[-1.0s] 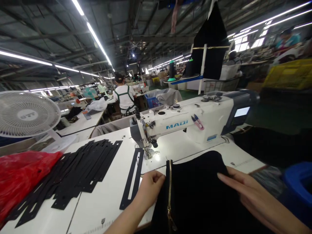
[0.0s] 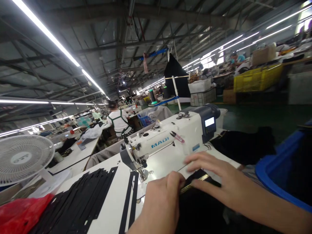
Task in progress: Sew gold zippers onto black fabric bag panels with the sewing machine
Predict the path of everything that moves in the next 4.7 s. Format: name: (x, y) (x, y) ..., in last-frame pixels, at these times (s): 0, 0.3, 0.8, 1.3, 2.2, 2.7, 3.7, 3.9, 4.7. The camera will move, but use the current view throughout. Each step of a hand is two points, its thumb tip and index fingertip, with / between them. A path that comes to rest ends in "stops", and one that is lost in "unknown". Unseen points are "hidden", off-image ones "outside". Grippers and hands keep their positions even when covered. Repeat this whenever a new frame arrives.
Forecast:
black fabric panel with gold zipper: (201, 208) (203, 202) (205, 202) (181, 192) (184, 191) (185, 187) (180, 188) (182, 187) (183, 195)
left hand: (175, 183)/(181, 185) (168, 196)/(170, 203) (164, 204)/(165, 211) (156, 213)/(156, 198) (165, 221)/(160, 185) (171, 214)/(160, 178) (159, 213)/(153, 181) (156, 205)/(153, 181) (160, 219)/(151, 179)
right hand: (199, 182)/(196, 167) (187, 163)/(190, 169) (202, 159)/(201, 155) (150, 181)/(152, 181) (177, 157)/(179, 159) (183, 158)/(190, 163) (188, 182)/(192, 182) (176, 159)/(182, 164) (172, 168)/(170, 156)

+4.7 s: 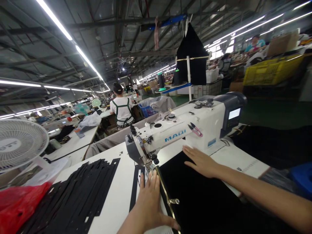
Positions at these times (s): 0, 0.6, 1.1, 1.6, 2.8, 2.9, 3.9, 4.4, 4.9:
black fabric panel with gold zipper: (200, 196) (204, 197) (199, 193) (194, 188) (199, 192) (198, 192) (198, 184) (197, 183) (188, 175)
black slotted zipper trim strip: (136, 190) (136, 190) (139, 198) (146, 211) (167, 206) (167, 205) (156, 199) (161, 196) (164, 194)
left hand: (175, 225)/(160, 175) outside/(172, 196) outside/(145, 194) outside/(142, 224) (152, 199)/(161, 188) (152, 199)/(162, 188) unknown
right hand: (183, 163)/(180, 150) (176, 204)/(178, 204) (165, 210)/(156, 187) (162, 185)/(155, 173) (171, 203)/(158, 188) (171, 203)/(158, 188) (158, 188)/(156, 176) (168, 194)/(160, 179) (166, 192)/(154, 180)

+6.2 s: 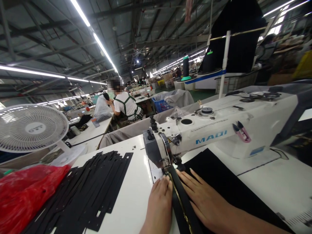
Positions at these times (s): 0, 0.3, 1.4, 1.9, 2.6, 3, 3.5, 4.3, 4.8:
black fabric panel with gold zipper: (222, 189) (222, 189) (225, 199) (213, 182) (209, 174) (210, 177) (210, 178) (202, 163) (200, 163)
black slotted zipper trim strip: (181, 203) (181, 202) (176, 195) (172, 179) (167, 172) (170, 177) (169, 178) (169, 169) (167, 171)
left hand: (168, 189)/(174, 182) (169, 188)/(175, 181) (179, 216)/(181, 205) (168, 191)/(175, 187) (164, 194)/(165, 207) (178, 204)/(184, 203) (169, 207)/(170, 194) (171, 189)/(174, 184) (166, 187)/(172, 191)

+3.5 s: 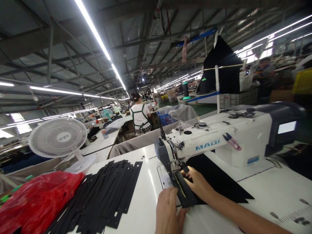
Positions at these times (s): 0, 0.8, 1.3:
black fabric panel with gold zipper: (212, 181) (205, 168) (204, 169)
black slotted zipper trim strip: (177, 181) (177, 173) (175, 175)
left hand: (179, 204)/(179, 193) (179, 188)/(182, 186) (175, 188)/(180, 193)
right hand: (184, 179)/(181, 179) (189, 185)/(178, 178) (184, 187)/(176, 185)

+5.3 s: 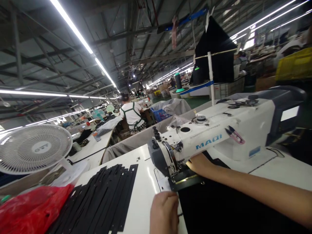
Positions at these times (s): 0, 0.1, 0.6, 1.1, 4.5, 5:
black fabric panel with gold zipper: (224, 205) (227, 219) (230, 206) (230, 205) hidden (233, 211)
black slotted zipper trim strip: (197, 175) (200, 173) (201, 171) (203, 169) hidden (188, 211)
left hand: (176, 203)/(181, 198) (171, 195)/(176, 191) (172, 188)/(177, 190) (173, 187)/(179, 188) unknown

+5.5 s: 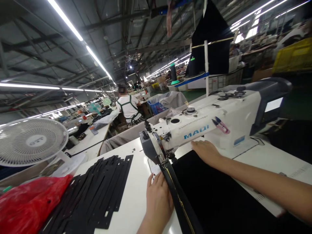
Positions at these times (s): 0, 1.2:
black fabric panel with gold zipper: (212, 195) (204, 181)
right hand: (194, 148)/(192, 147) (174, 177)/(165, 173)

